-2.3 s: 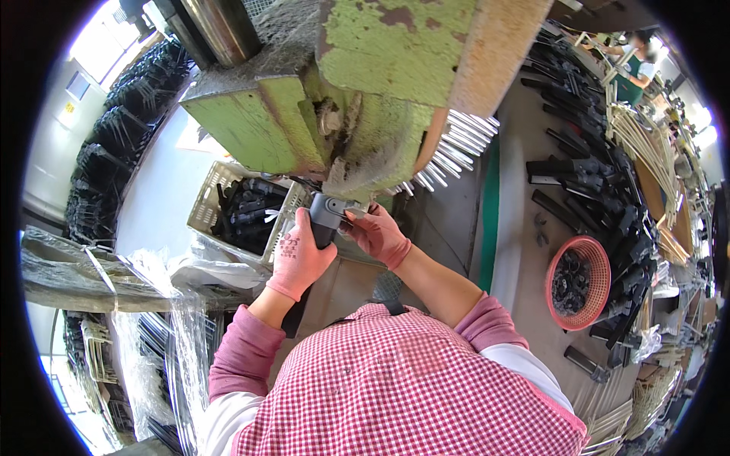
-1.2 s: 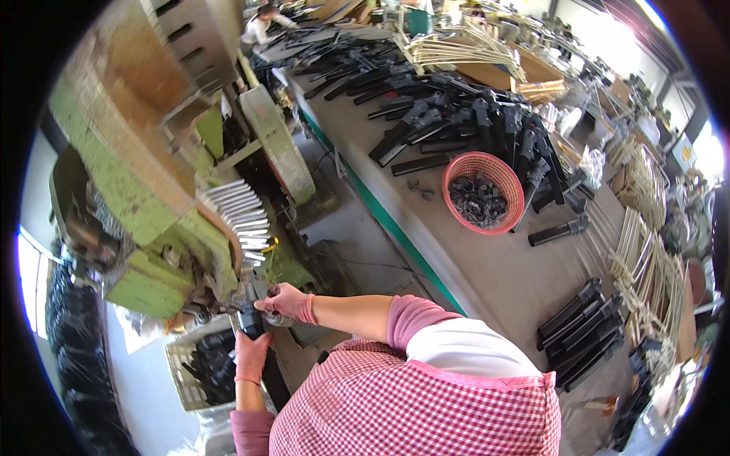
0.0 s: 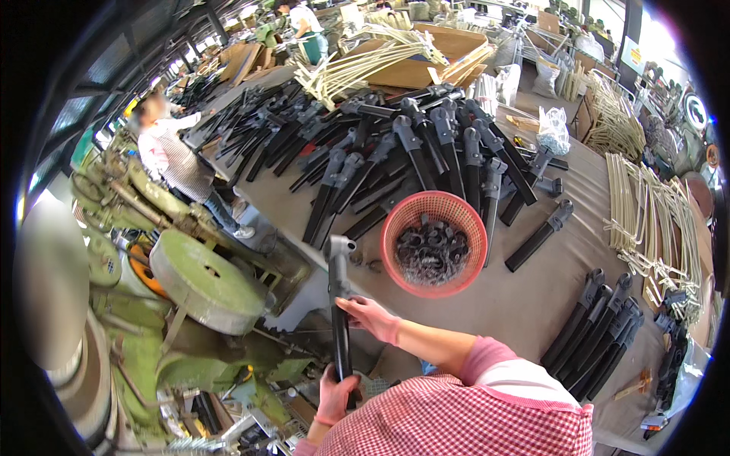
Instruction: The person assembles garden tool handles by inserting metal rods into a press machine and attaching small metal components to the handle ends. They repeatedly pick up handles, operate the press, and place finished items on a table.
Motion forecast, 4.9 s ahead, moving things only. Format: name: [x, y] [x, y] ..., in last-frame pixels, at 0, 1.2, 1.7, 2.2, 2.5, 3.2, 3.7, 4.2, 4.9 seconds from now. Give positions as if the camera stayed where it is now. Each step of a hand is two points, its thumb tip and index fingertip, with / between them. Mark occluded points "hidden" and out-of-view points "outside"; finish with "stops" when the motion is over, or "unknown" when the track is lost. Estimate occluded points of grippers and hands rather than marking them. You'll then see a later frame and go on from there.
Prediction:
black handle with grey head: [538, 236] [370, 292] [309, 373] [278, 377] [286, 412] outside outside outside outside
small grey plastic clip: [374, 266] hidden [383, 259] [354, 321] [283, 397] [248, 447] [252, 440] [254, 440] [243, 449]
left hand: [357, 377]/[348, 369] [368, 264]/[365, 260] [301, 362]/[307, 362] [292, 376]/[264, 362] [302, 413]/[275, 401] [280, 455]/[255, 451] [280, 455]/[265, 453] [282, 448]/[269, 446] outside/[257, 450]
right hand: [339, 302]/[340, 307] [384, 345]/[392, 327] [374, 262]/[395, 256] [353, 331]/[353, 325] [304, 396]/[300, 388] [259, 432]/[260, 430] [260, 430]/[258, 427] [258, 432]/[261, 427] [250, 438]/[255, 435]

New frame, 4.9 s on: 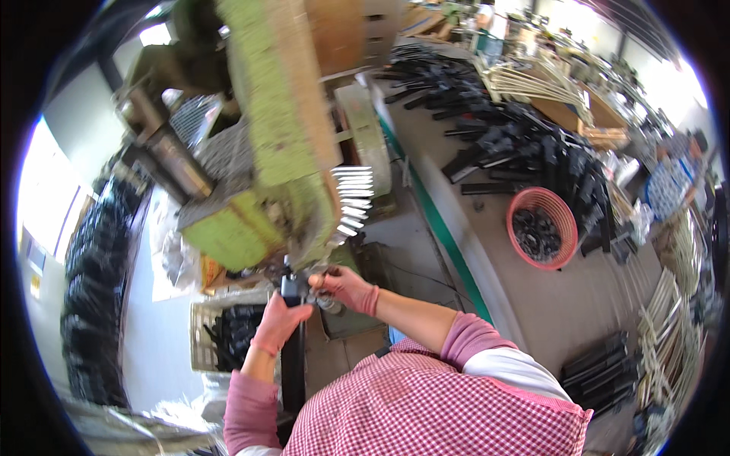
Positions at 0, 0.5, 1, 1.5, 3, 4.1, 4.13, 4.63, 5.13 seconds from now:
black handle with grey head: [293, 325] [400, 256] [497, 197] hidden hidden hidden hidden hidden hidden
black handle with grey head: hidden hidden hidden hidden [426, 228] [386, 270] [382, 275] [313, 316] [309, 322]
small grey plastic clip: [478, 205] [478, 205] [478, 205] [478, 205] [478, 206] [400, 249] [395, 252] [316, 285] [314, 283]
left hand: [311, 306]/[307, 296] [370, 338]/[363, 323] [418, 296]/[410, 296] [394, 313]/[391, 311] [427, 202]/[429, 211] [400, 280]/[379, 259] [395, 285]/[374, 265] [327, 314]/[290, 299] [327, 315]/[302, 309]
right hand: [315, 278]/[316, 281] [412, 218]/[407, 222] [486, 200]/[494, 200] [550, 188]/[551, 186] [470, 219]/[476, 210] [416, 251]/[419, 252] [408, 254]/[412, 256] [327, 280]/[324, 276] [318, 280]/[318, 280]

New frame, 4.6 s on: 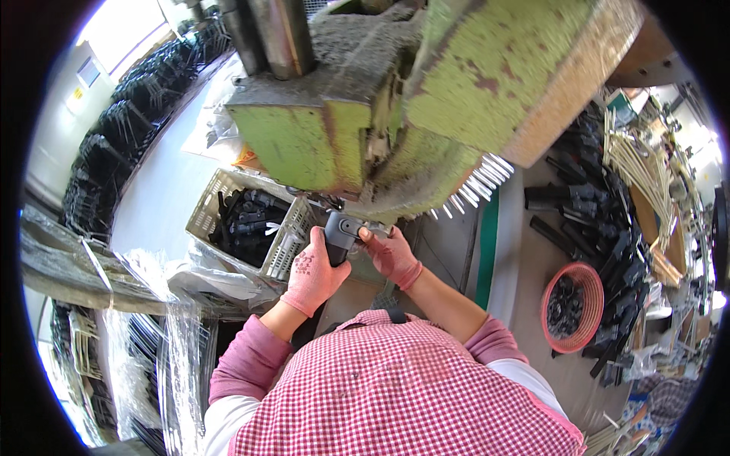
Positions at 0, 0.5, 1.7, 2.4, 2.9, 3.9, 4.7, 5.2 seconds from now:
black handle with grey head: [332, 256] [323, 258] [326, 255] [317, 259] [425, 257] hidden hidden hidden
left hand: [347, 264]/[319, 227] [345, 263]/[324, 241] [347, 256]/[326, 237] [343, 251]/[322, 228] [348, 313]/[353, 294] [407, 295]/[402, 288] [455, 345]/[455, 338] [497, 444]/[510, 422]
right hand: [367, 230]/[366, 224] [358, 225]/[357, 222] [365, 224]/[367, 229] [372, 222]/[369, 219] [461, 227]/[456, 225] [532, 186]/[536, 186] outside outside

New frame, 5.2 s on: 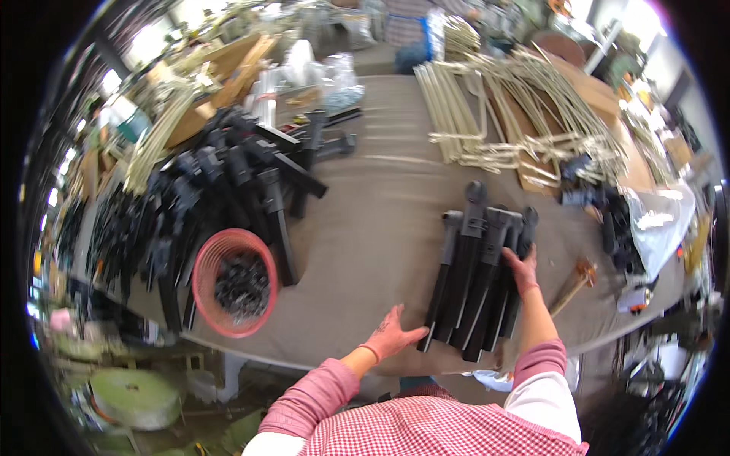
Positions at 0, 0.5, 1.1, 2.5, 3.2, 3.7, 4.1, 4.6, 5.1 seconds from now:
bunch of black handles with grey heads: [480, 277] [401, 275] [357, 263] stops
small grey plastic clip: hidden hidden hidden [246, 294] [225, 296] [224, 314] [228, 317] [223, 289] [218, 277]
handful of small metal springs: hidden hidden hidden [260, 303] [241, 302] [275, 310] [265, 300] [250, 285] [240, 276]
left hand: [420, 332]/[396, 307] [381, 310]/[350, 276] [256, 302]/[251, 292] [254, 310]/[253, 304] [226, 303]/[231, 300] [232, 324]/[228, 317] [244, 325]/[239, 318] [233, 299]/[229, 294] [229, 281]/[230, 280]
right hand: [510, 252]/[524, 242] [408, 270]/[453, 242] [285, 297]/[281, 288] [261, 298]/[262, 297] [243, 294]/[245, 296] [270, 313]/[276, 301] [259, 330]/[267, 313] [248, 278]/[245, 275] [239, 274]/[241, 274]

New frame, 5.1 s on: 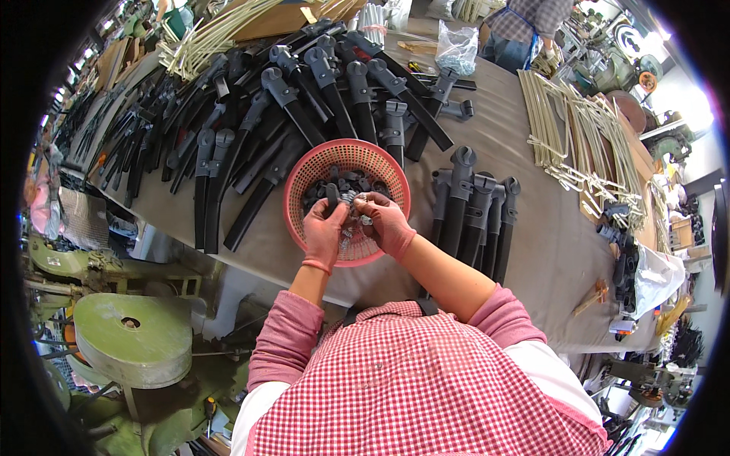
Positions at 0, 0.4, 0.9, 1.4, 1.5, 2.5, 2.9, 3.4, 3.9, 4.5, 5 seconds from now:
small grey plastic clip: [332, 195] [315, 194] [350, 197] [364, 238] [363, 243] hidden hidden hidden [332, 273] stops
small grey plastic clip: hidden hidden hidden hidden hidden hidden hidden [380, 208] [397, 247] [362, 280] [362, 276]
handful of small metal springs: [358, 202] [374, 192] [365, 212] [380, 246] [381, 252] [433, 245] [447, 242] [423, 231] [410, 256] [402, 250] [396, 245]
left hand: [343, 204]/[343, 203] [323, 200]/[323, 197] [345, 209]/[359, 200] [357, 249]/[363, 246] [357, 254]/[362, 252] [352, 273]/[350, 262] [368, 229]/[362, 222] [366, 213]/[371, 215] [388, 256]/[391, 257] [336, 232]/[334, 230] [365, 237]/[368, 233]
right hand: [360, 199]/[359, 200] [372, 185]/[367, 181] [364, 214]/[361, 231] [375, 242]/[371, 241] [373, 250]/[370, 249] [429, 242]/[422, 247] [452, 227]/[437, 222] [433, 229]/[424, 232] [405, 259]/[400, 254] [364, 289]/[366, 282] [403, 251]/[395, 243]

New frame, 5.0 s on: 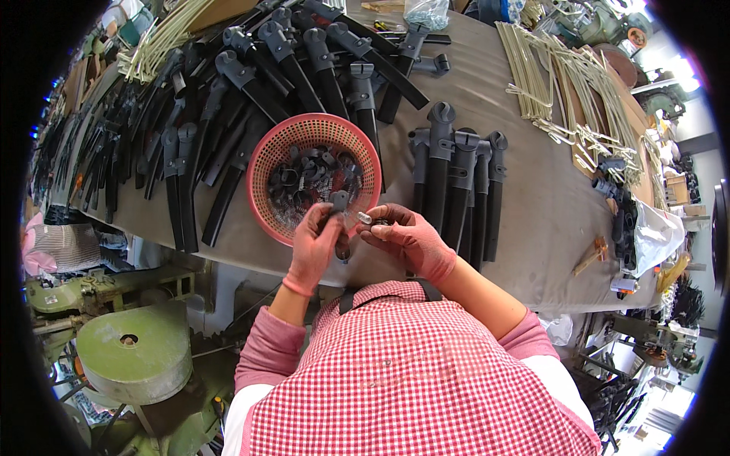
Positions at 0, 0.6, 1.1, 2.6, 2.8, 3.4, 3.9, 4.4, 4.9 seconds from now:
small grey plastic clip: [339, 202] [338, 201] [350, 203] [368, 254] stops
small grey plastic clip: hidden hidden hidden hidden [345, 190] [372, 204] [370, 201] [368, 206] [365, 206]
handful of small metal springs: [371, 220] [354, 210] [368, 207] [399, 234] [401, 213] [390, 208] [390, 213] [387, 226] [381, 224]
left hand: [337, 214]/[341, 209] [343, 219]/[347, 210] [341, 215]/[344, 204] [335, 187]/[339, 183] [344, 192]/[348, 194] [380, 221]/[377, 212] [377, 219]/[380, 210] [373, 228]/[375, 221] [359, 215]/[361, 229]
right hand: [378, 226]/[369, 217] [365, 203]/[359, 212] [361, 206]/[360, 205] [399, 223]/[388, 218] [406, 208]/[394, 194] [393, 217]/[381, 186] [405, 210]/[397, 198] [402, 232]/[396, 225] [397, 231]/[393, 216]

